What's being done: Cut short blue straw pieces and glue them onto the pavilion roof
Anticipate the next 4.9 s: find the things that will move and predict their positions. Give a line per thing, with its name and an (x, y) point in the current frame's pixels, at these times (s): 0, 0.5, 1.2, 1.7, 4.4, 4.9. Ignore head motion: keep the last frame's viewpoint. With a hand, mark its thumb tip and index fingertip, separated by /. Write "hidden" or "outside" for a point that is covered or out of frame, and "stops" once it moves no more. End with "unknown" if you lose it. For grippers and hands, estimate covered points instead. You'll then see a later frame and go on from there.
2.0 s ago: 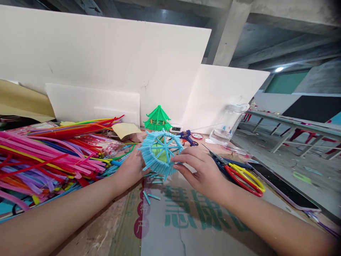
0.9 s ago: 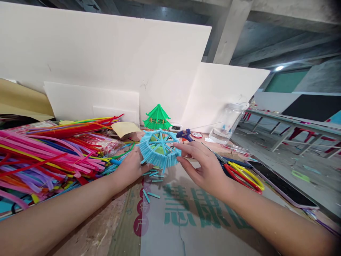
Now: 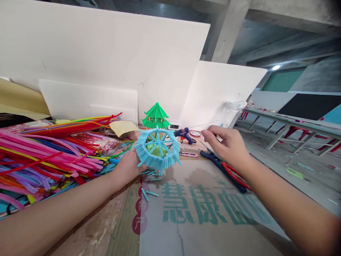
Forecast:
right hand: (202, 133)/(209, 146) (182, 162)/(181, 156) (176, 167)/(168, 162) (177, 166)/(170, 163) (192, 153)/(188, 142) unknown

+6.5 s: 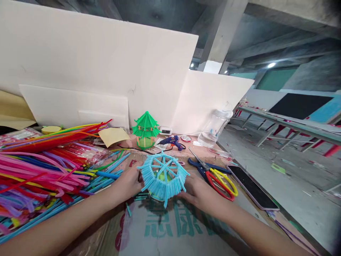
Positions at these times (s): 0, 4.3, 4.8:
dark blue hot glue gun: (172, 142) (190, 172) (188, 134)

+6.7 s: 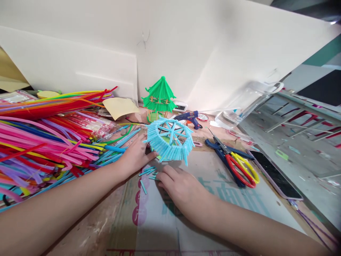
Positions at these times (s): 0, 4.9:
right hand: (164, 183)/(161, 184) (188, 149)/(187, 152)

